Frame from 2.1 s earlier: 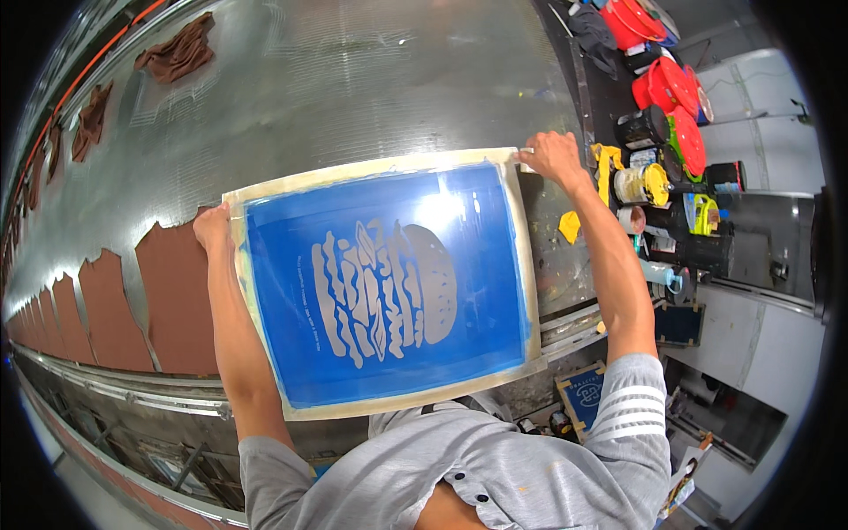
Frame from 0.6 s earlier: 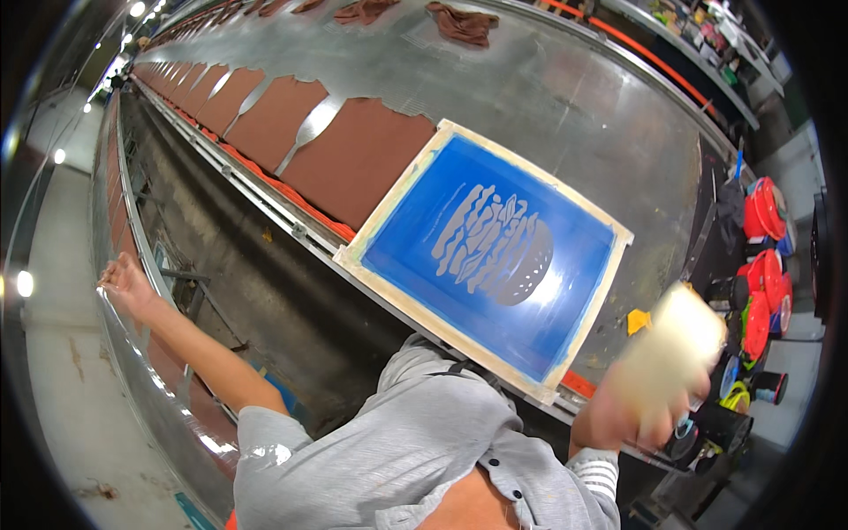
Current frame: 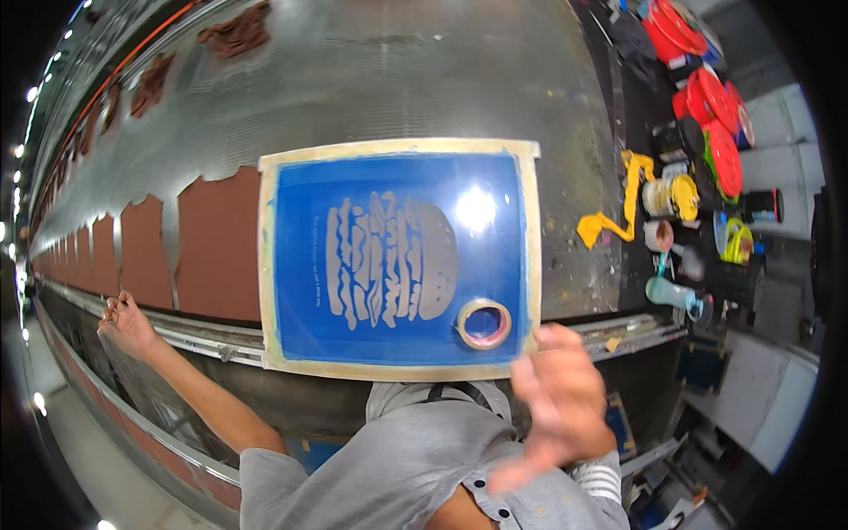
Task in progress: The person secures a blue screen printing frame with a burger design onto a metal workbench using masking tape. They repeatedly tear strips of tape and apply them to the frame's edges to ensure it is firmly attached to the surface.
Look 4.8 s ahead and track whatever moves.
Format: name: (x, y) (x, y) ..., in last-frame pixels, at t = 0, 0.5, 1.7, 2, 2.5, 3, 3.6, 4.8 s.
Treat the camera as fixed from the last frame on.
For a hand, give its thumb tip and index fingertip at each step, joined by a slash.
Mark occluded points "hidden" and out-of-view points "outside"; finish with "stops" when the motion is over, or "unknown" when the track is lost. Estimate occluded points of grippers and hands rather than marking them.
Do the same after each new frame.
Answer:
clear packing tape roll: (484, 323) (484, 323) (484, 323) (484, 323) (484, 323) (484, 310) (412, 238) (587, 325)
clear tape strip: (166, 431) (390, 170) hidden hidden hidden hidden hidden hidden
clear tape strip: hidden hidden hidden hidden hidden hidden (362, 225) (197, 377)
left hand: (99, 330)/(104, 321) (235, 188)/(236, 186) (352, 187)/(325, 151) (335, 184)/(318, 153) (473, 199)/(465, 160) (410, 301)/(410, 274) (328, 210)/(328, 209) (125, 307)/(124, 301)
right hand: (479, 490)/(533, 405) (544, 164)/(546, 171) (453, 170)/(470, 144) (429, 184)/(442, 144) (494, 202)/(516, 179) (478, 338)/(480, 330) (416, 255)/(423, 238) (557, 363)/(579, 359)

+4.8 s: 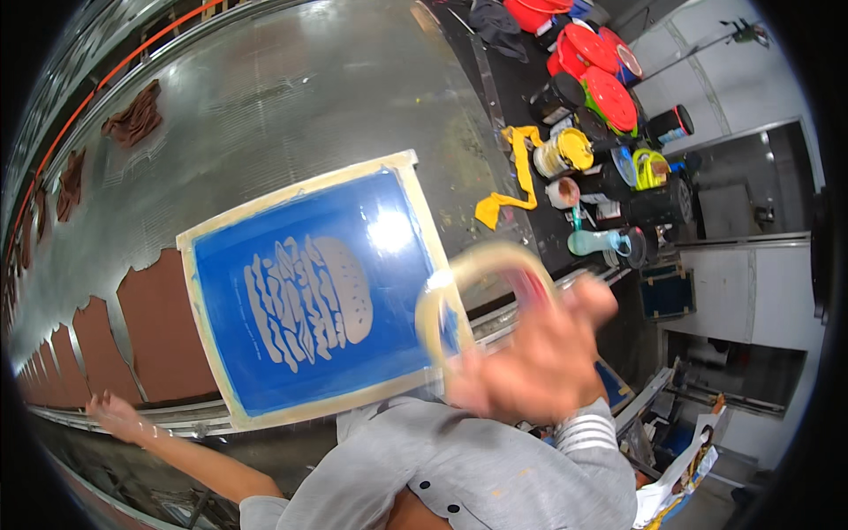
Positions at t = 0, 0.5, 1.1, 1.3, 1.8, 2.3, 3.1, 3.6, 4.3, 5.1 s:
clear packing tape roll: (488, 307) (638, 495) (439, 324) (438, 325) (438, 325) (438, 325) (438, 325) (431, 224) (210, 244) (494, 269)
clear tape strip: (166, 437) outside outside (174, 506) (299, 215) (305, 216) hidden hidden hidden hidden
left hand: (93, 388)/(90, 382) (75, 413)/(78, 406) (94, 429)/(97, 424) (88, 409)/(91, 402) (173, 259)/(174, 258) (196, 249)/(193, 256) (194, 249)/(192, 254) (195, 248)/(192, 253) (171, 259)/(174, 261) (214, 239)/(192, 236)
right hand: (466, 350)/(486, 341) (583, 522)/(601, 512) (424, 351)/(433, 335) (425, 456)/(443, 384) (437, 180)/(439, 185) (430, 179)/(437, 187) (416, 259)/(439, 231) (425, 254)/(427, 245) (224, 265)/(220, 261) (468, 280)/(472, 282)

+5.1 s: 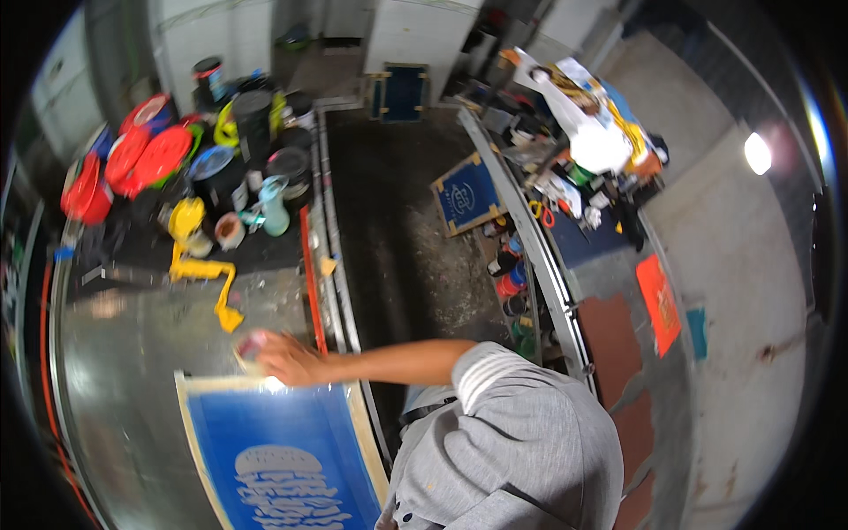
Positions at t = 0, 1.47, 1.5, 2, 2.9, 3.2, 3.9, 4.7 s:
clear packing tape roll: (256, 351) (562, 187) (562, 187) (562, 187) hidden hidden hidden hidden
left hand: outside (316, 328)/(298, 332) (315, 336)/(298, 339) (344, 324)/(330, 325) (378, 265)/(374, 256) (397, 185)/(394, 183) (371, 79)/(368, 83) (299, 58)/(293, 65)
right hand: (269, 370)/(271, 366) (533, 211)/(537, 206) (529, 214)/(533, 209) (544, 231)/(551, 227) (459, 255)/(462, 262) (435, 208)/(439, 215) (431, 140)/(438, 148) (300, 63)/(306, 65)

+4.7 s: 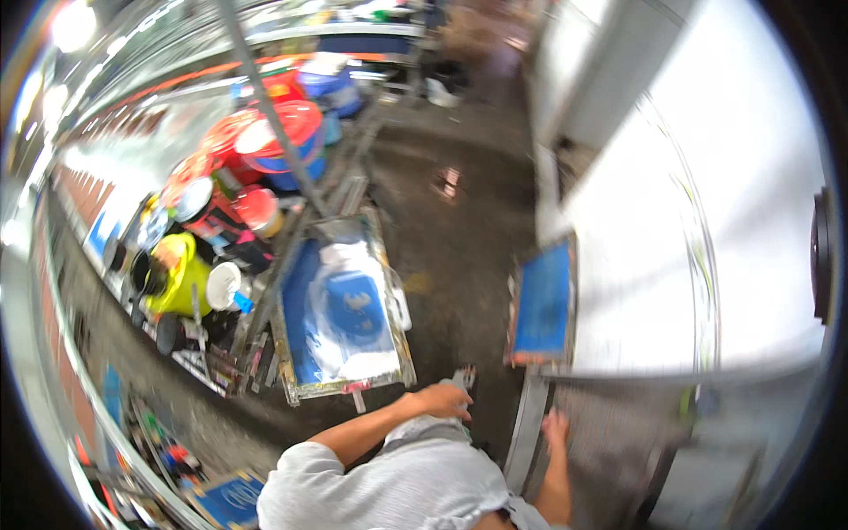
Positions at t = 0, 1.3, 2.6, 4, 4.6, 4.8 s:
tan masking tape roll: hidden (324, 21) (324, 21) (420, 81) (501, 158) (520, 204)
left hand: (470, 419)/(471, 404) (463, 94)/(462, 99) (317, 54)/(314, 58) (432, 82)/(433, 92) (509, 157)/(514, 172) (528, 207)/(531, 219)
right hand: (555, 415)/(549, 425) (499, 143)/(501, 148) (305, 30)/(306, 32) (418, 78)/(414, 88) (499, 144)/(498, 154) (518, 189)/(517, 200)

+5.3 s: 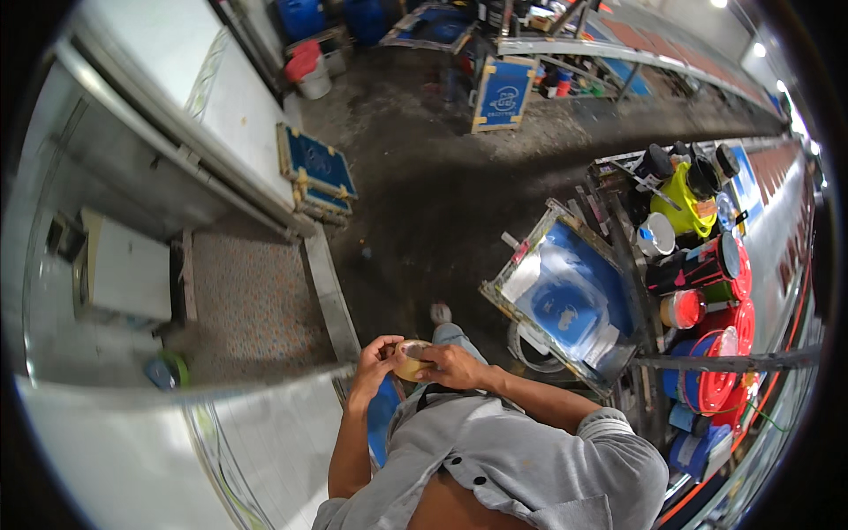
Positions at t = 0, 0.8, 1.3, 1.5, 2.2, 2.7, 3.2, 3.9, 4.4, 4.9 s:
blue screen printing frame with burger design: (742, 183) (742, 183) (742, 183) (742, 183) (742, 183) (736, 197) (777, 165) (791, 214) (763, 203) (753, 198)
tan masking tape roll: (413, 360) (452, 124) (561, 102) (596, 96) (690, 100) (717, 120) (767, 147) (780, 156) (767, 185) (757, 178)
left hand: (405, 353)/(403, 340) (445, 120)/(444, 121) (556, 102)/(556, 106) (592, 97)/(590, 101) (686, 106)/(687, 111) (714, 122)/(719, 129) (767, 149)/(770, 151) (782, 156)/(785, 162) (768, 184)/(771, 193) (756, 178)/(758, 188)
right hand: (422, 376)/(413, 355) (448, 128)/(454, 129) (555, 101)/(560, 109) (591, 96)/(594, 103) (689, 102)/(692, 104) (716, 202)/(711, 202) (784, 165)/(787, 179) (782, 225)/(779, 236) (755, 203)/(750, 202) (741, 193)/(739, 196)

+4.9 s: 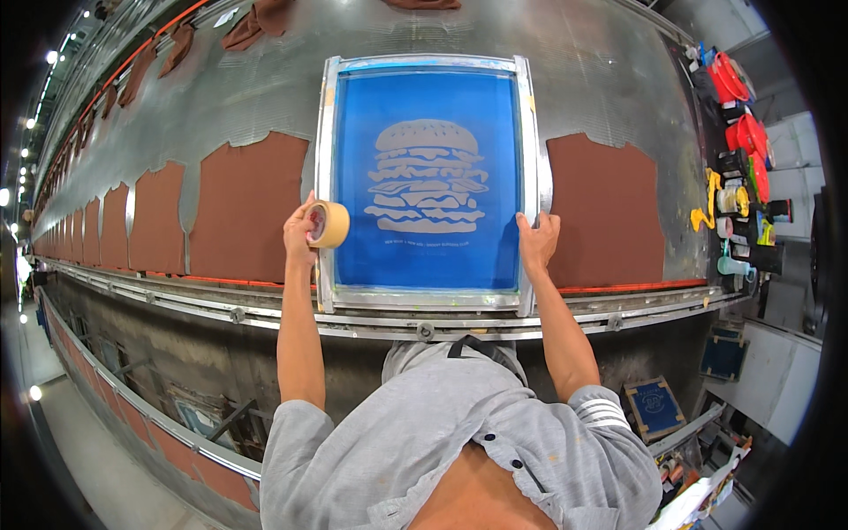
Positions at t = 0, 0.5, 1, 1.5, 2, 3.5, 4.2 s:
blue screen printing frame with burger design: (427, 183) (430, 185) (428, 186) (430, 187) (427, 185) (679, 220) (619, 207)
tan masking tape roll: (327, 224) (336, 230) (331, 229) (327, 230) (309, 221) (513, 309) (520, 351)
left hand: (314, 225)/(320, 199) (322, 228)/(331, 209) (318, 227)/(324, 202) (316, 228)/(319, 198) (299, 221)/(307, 198) (502, 302)/(514, 281) (507, 350)/(515, 323)
right hand: (520, 216)/(536, 214) (521, 215)/(541, 209) (526, 210)/(537, 207) (532, 211)/(535, 207) (523, 213)/(540, 204) (665, 233)/(678, 192) (530, 229)/(549, 199)

